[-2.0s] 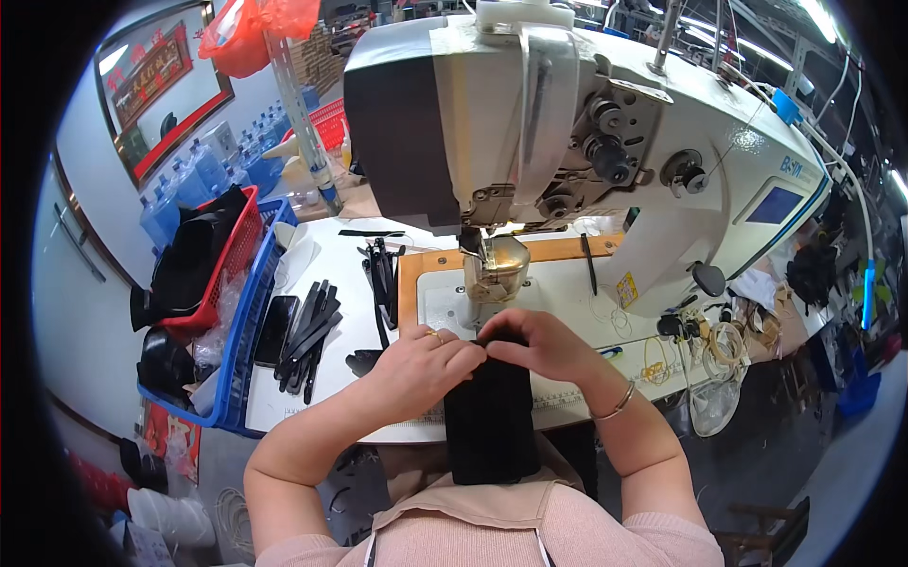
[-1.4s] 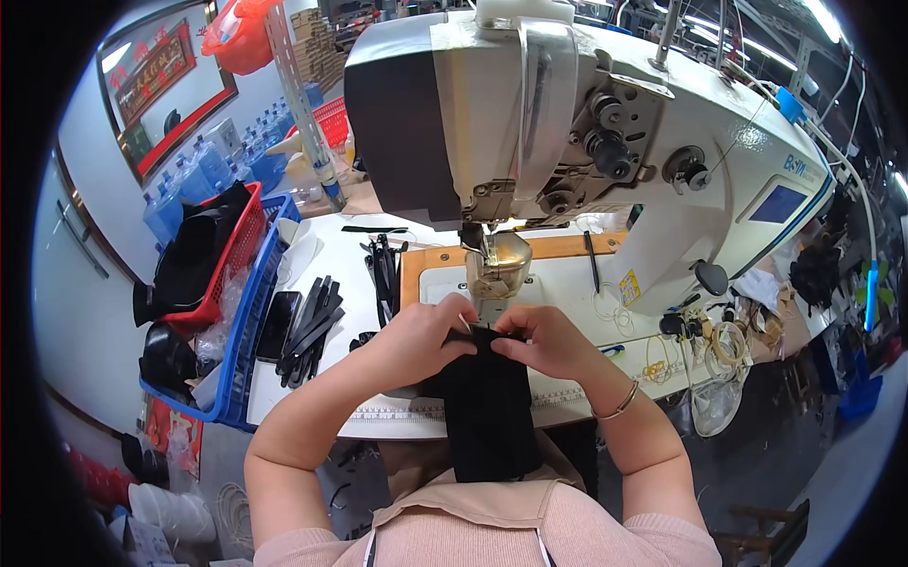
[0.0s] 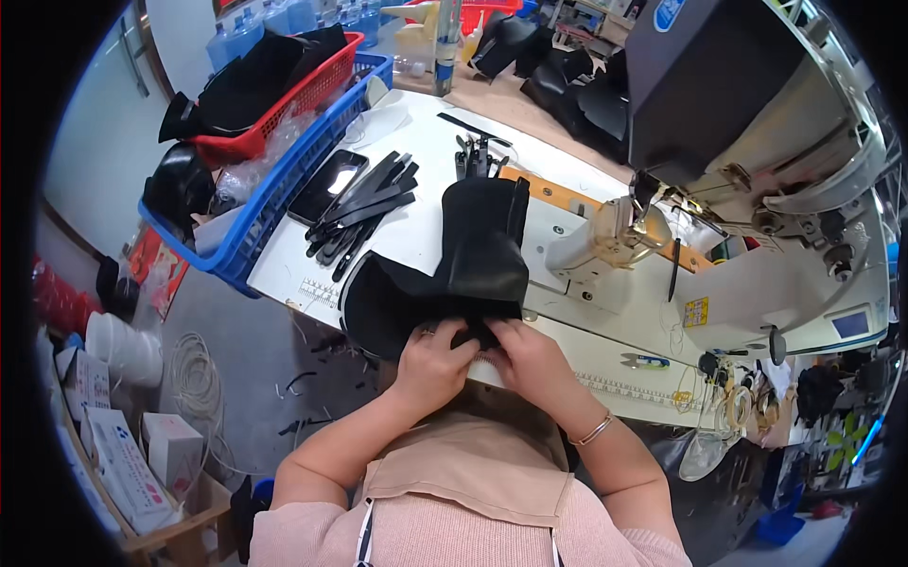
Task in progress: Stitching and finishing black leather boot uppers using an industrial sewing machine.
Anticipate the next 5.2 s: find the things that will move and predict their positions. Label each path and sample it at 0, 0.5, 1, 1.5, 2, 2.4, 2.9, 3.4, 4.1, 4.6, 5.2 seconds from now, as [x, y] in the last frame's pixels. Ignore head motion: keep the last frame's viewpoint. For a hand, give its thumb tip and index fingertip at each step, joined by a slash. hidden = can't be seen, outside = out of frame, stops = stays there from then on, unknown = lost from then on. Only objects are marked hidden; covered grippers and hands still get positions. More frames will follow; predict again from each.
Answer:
black leather boot upper: [457, 276] [465, 276] [457, 281] [449, 283] [449, 235] [529, 357] [570, 303] [588, 287] [583, 302] [593, 319] [607, 313]
left hand: [469, 355]/[472, 348] [469, 364]/[479, 350] [466, 372]/[480, 354] [459, 374]/[477, 340] [468, 309]/[486, 299] [534, 268]/[512, 238] [587, 239]/[580, 226] [608, 222]/[619, 178] [561, 217]/[593, 194] [583, 289]/[616, 286] [584, 264]/[628, 264]
right hand: [488, 357]/[488, 321] [506, 332]/[504, 316] [503, 348]/[500, 325] [503, 366]/[496, 324] [499, 309]/[496, 284] [532, 299]/[546, 279] [615, 283]/[621, 268] [633, 252]/[646, 247] [635, 271]/[645, 262] [643, 278]/[653, 262] [651, 250]/[659, 249]

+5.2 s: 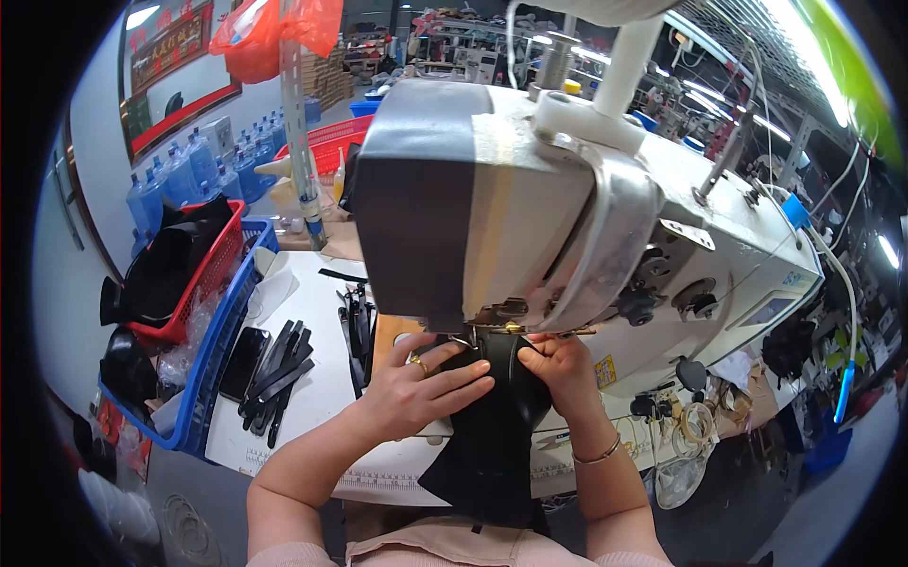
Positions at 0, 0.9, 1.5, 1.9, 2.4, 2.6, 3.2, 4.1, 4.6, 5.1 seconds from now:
left hand: [449, 394]/[487, 382] [442, 387]/[484, 375] [446, 378]/[484, 370] [446, 376]/[485, 367] [452, 424]/[488, 413] [451, 424]/[486, 413] [448, 423]/[488, 411] [444, 390]/[486, 381] [446, 377]/[489, 369] [446, 382]/[483, 375]
right hand: [519, 353]/[530, 345] [515, 348]/[528, 345] [523, 328]/[526, 345] [520, 339]/[516, 328] [519, 377]/[518, 353] [521, 379]/[519, 357] [522, 374]/[519, 351] [519, 347]/[527, 349] [678, 365]/[692, 358] [532, 371]/[526, 359]

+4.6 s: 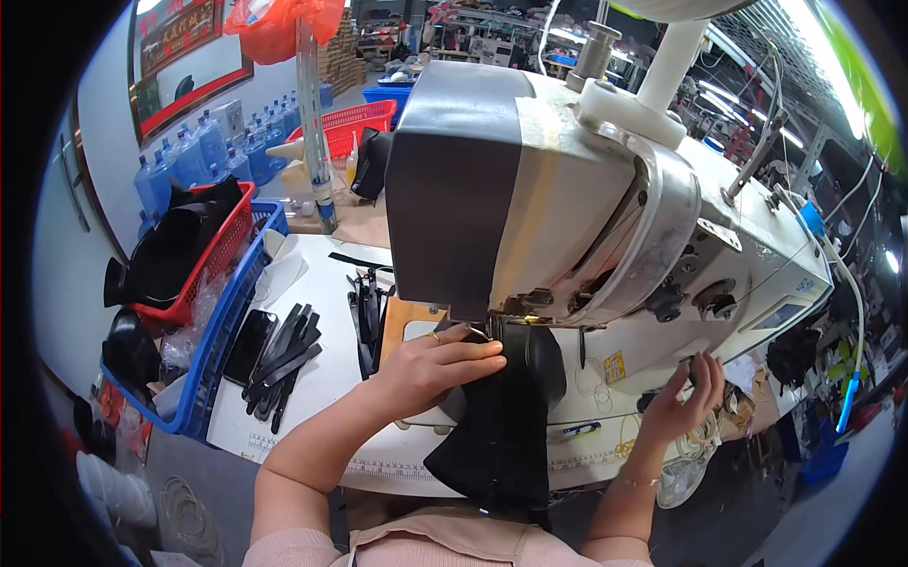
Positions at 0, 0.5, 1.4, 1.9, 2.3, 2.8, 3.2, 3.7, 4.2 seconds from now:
black leather boot upper: [504, 411] [500, 407] [547, 437] [503, 365] [498, 349] [501, 349] [498, 350] [496, 349] [508, 348]
left hand: [456, 366]/[501, 359] [456, 370]/[494, 365] [483, 417]/[484, 411] [455, 317]/[459, 319] [469, 345]/[467, 350] [465, 336]/[456, 346] [464, 342]/[456, 352] [462, 354]/[456, 350] [473, 358]/[481, 349]
right hand: [685, 364]/[700, 357] [541, 363]/[536, 351] [545, 379]/[536, 358] [619, 314]/[608, 309] [536, 392]/[519, 352] [545, 371]/[521, 340] stops

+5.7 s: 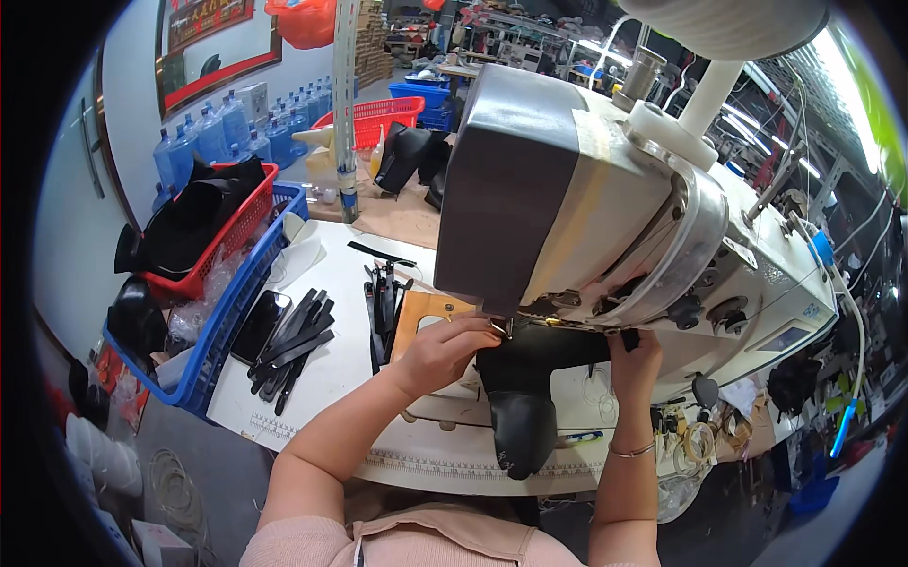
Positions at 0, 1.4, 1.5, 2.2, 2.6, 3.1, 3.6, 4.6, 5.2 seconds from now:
black leather boot upper: [525, 376] [524, 370] [526, 369] [524, 344] [522, 350] [522, 355] [526, 347] [526, 377] [525, 377]
left hand: [479, 345]/[490, 340] [476, 316]/[486, 305] [480, 311]/[490, 301] [478, 344]/[489, 339] [481, 351]/[491, 347] [481, 355]/[491, 350] [480, 342]/[486, 340] [484, 352]/[503, 346] [477, 342]/[492, 336]
right hand: [608, 331]/[622, 322] [605, 321]/[619, 314] [603, 320]/[618, 311] [559, 366]/[542, 331] [558, 376]/[541, 342] [559, 374]/[540, 342] [558, 364]/[542, 333] [595, 333]/[618, 316] [626, 350]/[643, 332]

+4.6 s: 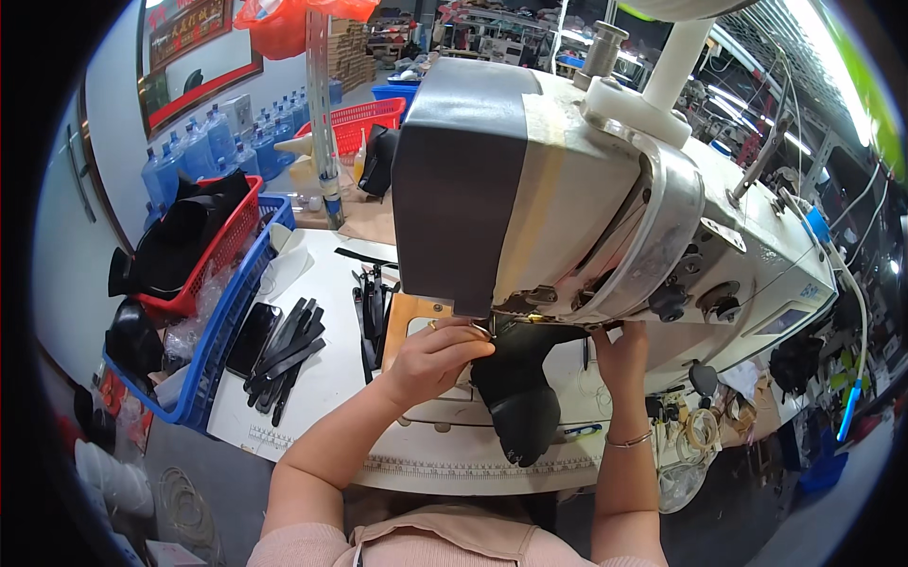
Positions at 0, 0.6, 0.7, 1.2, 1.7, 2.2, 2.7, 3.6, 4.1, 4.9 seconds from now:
black leather boot upper: [518, 376] [516, 375] [515, 372] [516, 372] [550, 347] [388, 195] [391, 361] [393, 400] [406, 409] [396, 401]
thread snips: [582, 430] [582, 430] [582, 430] [582, 430] [582, 430] [551, 453] outside [281, 477] [304, 500] [286, 482]
left hand: [472, 353]/[490, 346] [465, 343]/[479, 337] [465, 343]/[477, 338] [467, 342]/[480, 336] [480, 299]/[490, 279] [349, 226]/[357, 233] [309, 379]/[314, 366] [326, 409]/[335, 386] [339, 417]/[345, 387] [338, 425]/[340, 394]
right hand: [588, 326]/[610, 308] [620, 342]/[636, 323] [668, 355]/[680, 342] [613, 343]/[642, 322] [594, 289]/[602, 283] [575, 441]/[577, 419] [506, 479]/[473, 447] [376, 436]/[379, 409] [394, 441]/[396, 420] [372, 431]/[383, 412]

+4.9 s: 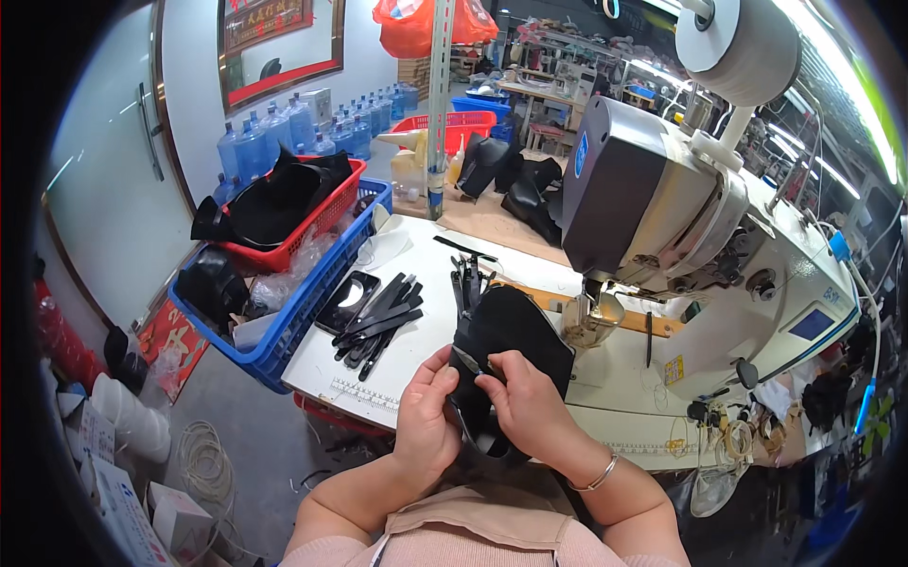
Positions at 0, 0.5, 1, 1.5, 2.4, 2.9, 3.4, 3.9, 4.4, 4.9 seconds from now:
black leather boot upper: [508, 354] [508, 360] [507, 356] [509, 365] [509, 368] [503, 375] [498, 381] [496, 382] [487, 388] [477, 416]
thread snips: [474, 364] [484, 360] [477, 358] [486, 369] [488, 368] [482, 369] [501, 373] [503, 352] [648, 418] [619, 408]
right hand: [481, 380]/[493, 363] [492, 379]/[500, 364] [487, 368]/[497, 357] [499, 386]/[508, 367] [503, 381]/[508, 362] [499, 381]/[503, 364] [512, 386]/[517, 365] [508, 371]/[512, 347] [639, 394]/[626, 388] [606, 399]/[608, 393]

